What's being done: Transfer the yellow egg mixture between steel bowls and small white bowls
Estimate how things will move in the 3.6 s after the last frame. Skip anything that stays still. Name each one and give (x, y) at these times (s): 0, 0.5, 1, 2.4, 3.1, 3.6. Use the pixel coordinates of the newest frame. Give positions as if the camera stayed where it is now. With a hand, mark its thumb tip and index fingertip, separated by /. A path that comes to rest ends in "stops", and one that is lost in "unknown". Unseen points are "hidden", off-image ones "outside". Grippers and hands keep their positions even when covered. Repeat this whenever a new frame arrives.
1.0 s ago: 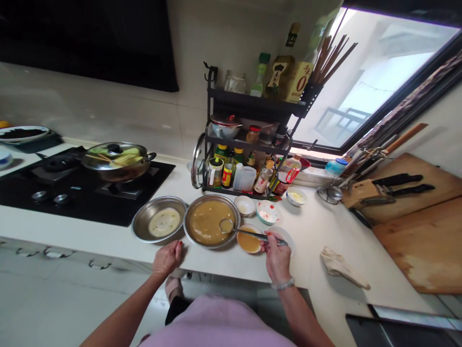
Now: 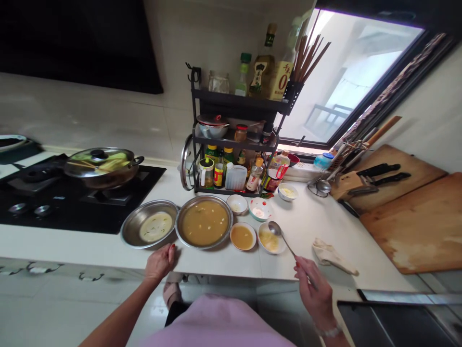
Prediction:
metal ladle: (292, 253) (224, 226) (235, 227) (266, 241) (226, 225) (243, 229)
right hand: (296, 267)/(294, 259) (230, 233)/(222, 231) (246, 223)/(244, 224) (273, 257)/(269, 248) (231, 224)/(227, 222) (255, 226)/(254, 227)

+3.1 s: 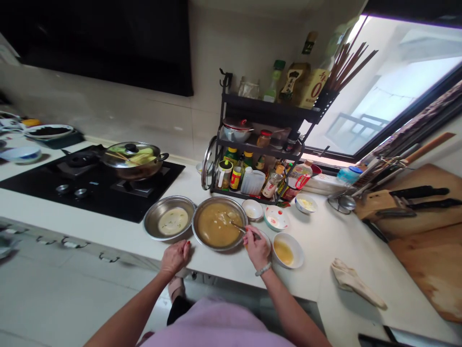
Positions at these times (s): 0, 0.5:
metal ladle: (243, 229) (260, 237)
right hand: (248, 229)/(244, 227) (274, 235)/(271, 236)

